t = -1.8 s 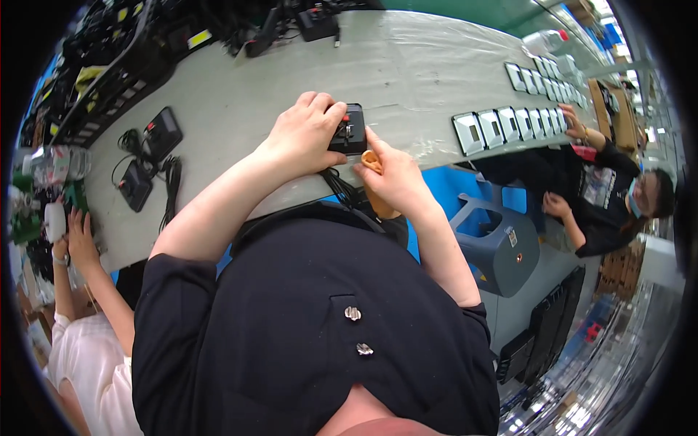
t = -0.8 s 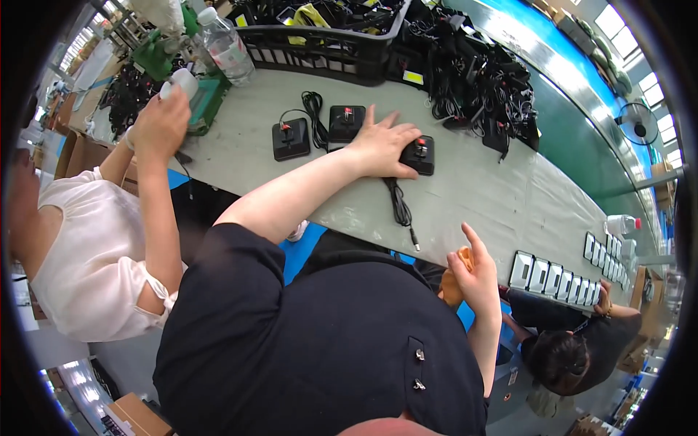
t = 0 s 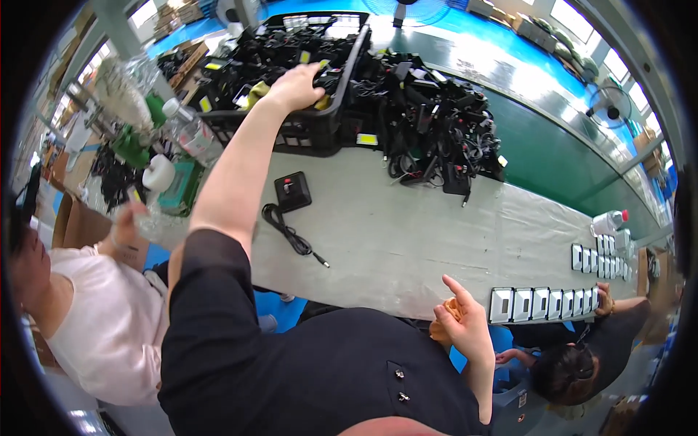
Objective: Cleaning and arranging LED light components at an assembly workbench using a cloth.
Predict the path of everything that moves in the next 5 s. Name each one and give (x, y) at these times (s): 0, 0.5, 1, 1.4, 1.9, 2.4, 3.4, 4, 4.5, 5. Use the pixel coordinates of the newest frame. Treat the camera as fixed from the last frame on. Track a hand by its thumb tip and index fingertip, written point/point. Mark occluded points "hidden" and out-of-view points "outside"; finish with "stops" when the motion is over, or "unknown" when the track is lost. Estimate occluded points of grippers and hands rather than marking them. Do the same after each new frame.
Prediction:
orange cleaning cloth: (444, 322) (463, 341) (469, 351) (446, 301) (460, 299) (483, 345) (489, 375) (462, 327) (473, 315) (469, 310)
black LED light housing with cord: hidden (367, 46) (422, 267) (447, 264) (462, 266) (477, 296) (482, 317) (437, 276) (419, 247) (313, 204)
silver reflector cover with black rim: (501, 304) (501, 304) (501, 304) (501, 304) (501, 304) (501, 304) (467, 290) (429, 271) hidden hidden
left hand: (319, 92)/(318, 73) (367, 9)/(369, 10) (420, 235)/(430, 197) (426, 275)/(449, 243) (446, 272)/(465, 250) (462, 302)/(484, 264) (451, 306)/(480, 261) (423, 292)/(440, 237) (409, 263)/(418, 232) (319, 162)/(327, 113)
right hand: (436, 309)/(446, 278) (462, 324)/(473, 296) (469, 336)/(476, 314) (452, 282)/(459, 272) (469, 272)/(470, 261) (504, 312)/(513, 290) (488, 325)/(497, 330) (445, 277)/(457, 282) (476, 261)/(485, 259) (483, 299)/(490, 280)

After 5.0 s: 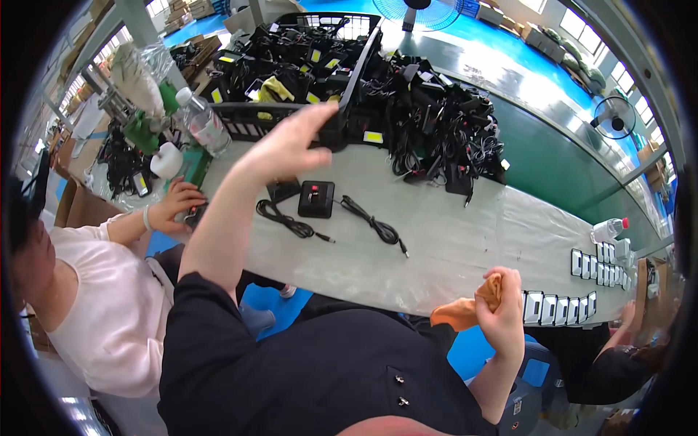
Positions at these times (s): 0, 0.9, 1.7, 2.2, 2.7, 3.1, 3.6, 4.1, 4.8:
orange cleaning cloth: (469, 306) (490, 331) (506, 328) (507, 342) (462, 357) (486, 366) (478, 357) (484, 348) (467, 329)
black LED light housing with cord: hidden (332, 53) (528, 261) (508, 287) (492, 315) (519, 317) (510, 307) (508, 300) (351, 198)
left hand: (324, 155)/(333, 108) (336, 66)/(317, 55) (507, 248)/(530, 232) (504, 268)/(526, 238) (466, 326)/(513, 291) (513, 329)/(521, 295) (502, 317)/(519, 287) (497, 309)/(513, 285) (350, 215)/(354, 177)
right hand: (484, 295)/(491, 276) (506, 325)/(514, 317) (527, 285)/(540, 273) (514, 323)/(521, 311) (486, 317)/(490, 305) (513, 347)/(515, 342) (502, 334)/(509, 321) (498, 324)/(508, 306) (474, 311)/(486, 284)

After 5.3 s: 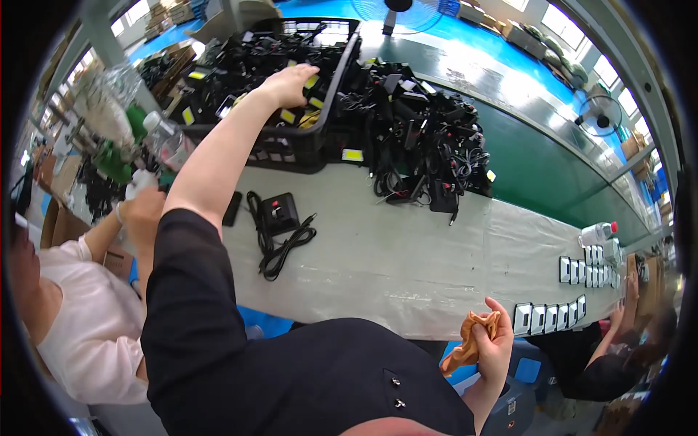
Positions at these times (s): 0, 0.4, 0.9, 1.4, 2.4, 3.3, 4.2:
orange cleaning cloth: (470, 340) (474, 345) (473, 363) (475, 372) (470, 360) (505, 316) (496, 381)
black LED light housing with cord: hidden hidden hidden outside (476, 248) (486, 317) (510, 334)
left hand: (301, 99)/(315, 69) (314, 105)/(316, 96) (304, 87)/(296, 83) outside (408, 210)/(408, 193) (475, 341)/(517, 292) (485, 365)/(533, 299)
right hand: (475, 326)/(487, 299) (482, 330)/(494, 309) (483, 347)/(496, 328) (485, 358)/(500, 338) (476, 347)/(486, 328) (502, 316)/(510, 311) (505, 369)/(516, 355)

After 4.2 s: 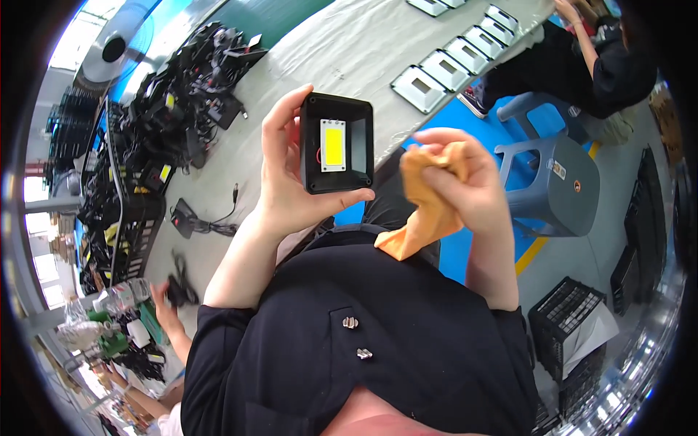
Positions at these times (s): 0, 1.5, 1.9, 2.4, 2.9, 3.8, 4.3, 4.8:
orange cleaning cloth: (428, 198) (432, 168) (426, 133) (420, 131) (418, 129) (437, 151) (419, 161) (203, 184)
black LED light housing with cord: (337, 144) (415, 87) (397, 99) (394, 104) (393, 99) (393, 103) (394, 118) (345, 120)
silver reflector cover with black rim: (418, 88) (423, 85) (406, 103) (403, 105) hidden hidden hidden hidden
left hand: (371, 200)/(302, 85) (427, 98)/(403, 74) (399, 123)/(394, 77) (399, 121)/(381, 78) (397, 118)/(375, 83) (394, 120)/(398, 85) (413, 101)/(403, 85) (351, 147)/(344, 125)
right hand: (423, 172)/(417, 143) (412, 146)/(425, 107) (413, 138)/(425, 98) (409, 132)/(411, 103) (407, 128)/(408, 104) (420, 149)/(427, 122) (405, 160)/(415, 151) (203, 198)/(213, 177)

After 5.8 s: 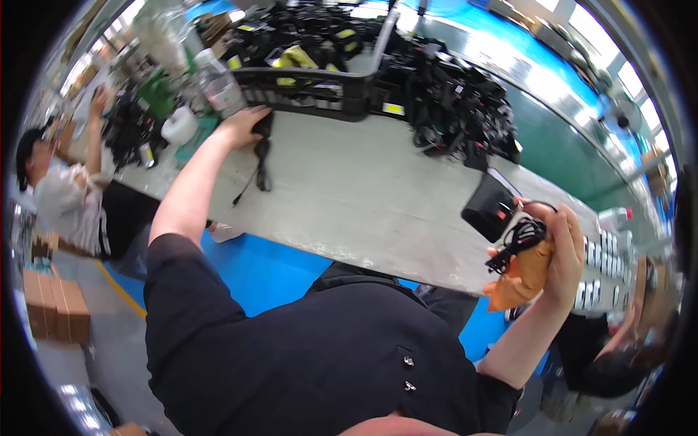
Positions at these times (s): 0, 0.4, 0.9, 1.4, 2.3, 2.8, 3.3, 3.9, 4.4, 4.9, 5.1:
orange cleaning cloth: (521, 278) (498, 280) (509, 310) (539, 282) (521, 359) (530, 355) (500, 303) (500, 302) (506, 306) (494, 293) (492, 293)
black LED light housing with cord: (491, 205) (532, 203) (534, 235) (551, 260) (553, 330) (549, 311) (488, 244) (486, 244) (480, 242) (317, 151) (302, 154)
silver reflector cover with black rim: (558, 287) (558, 287) (558, 287) (558, 287) (558, 287) (536, 266) (476, 240) hidden hidden hidden hidden
left hand: (256, 139)/(269, 106) (420, 207)/(456, 105) (519, 256)/(568, 200) (521, 269)/(573, 229) (549, 308)/(559, 266) (523, 276)/(544, 239) (470, 260)/(491, 206) (473, 263)/(491, 218) (464, 254)/(483, 224) (304, 172)/(313, 136) (287, 129)/(294, 92)
right hand: (561, 210)/(538, 211) (556, 207)/(551, 200) (538, 273)/(535, 262) (540, 273)/(550, 273) (545, 339)/(546, 332) (548, 319)/(545, 322) (496, 248)/(504, 258) (488, 247)/(501, 256) (517, 263)/(517, 261) (498, 254)/(499, 251) (497, 258)/(497, 253)

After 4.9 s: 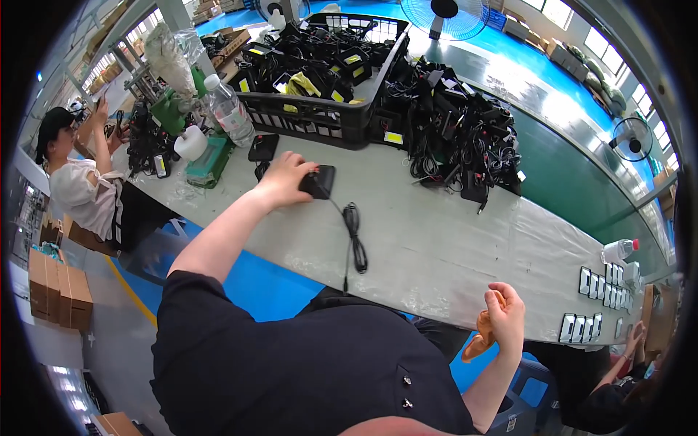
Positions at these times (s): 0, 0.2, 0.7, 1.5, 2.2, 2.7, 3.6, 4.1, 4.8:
orange cleaning cloth: (483, 330) (481, 330) (485, 352) (501, 344) (505, 327) (532, 376) (501, 402) hidden hidden
black LED light housing with cord: (317, 181) (303, 183) stops
black LED light housing with cord: hidden hidden (342, 64) (499, 139) (529, 286) (546, 319) (544, 383) (491, 290) (485, 288)
silver reflector cover with black rim: (567, 328) (567, 328) (567, 328) (567, 328) (567, 328) (567, 328) (558, 317) (477, 280) (476, 283)
left hand: (306, 199)/(316, 165) (290, 158)/(298, 122) (346, 70)/(328, 47) (486, 155)/(486, 79) (500, 306)/(539, 268) (510, 338)/(569, 273) (548, 328)/(567, 296) (460, 290)/(494, 254) (464, 295)/(496, 252)
right hand: (490, 291)/(492, 288) (489, 296)/(491, 290) (498, 322)/(501, 317) (512, 338)/(520, 325) (521, 300)/(533, 298) (573, 361)/(564, 348) (536, 393)/(537, 387) (504, 299)/(509, 299) (499, 292)/(504, 293)

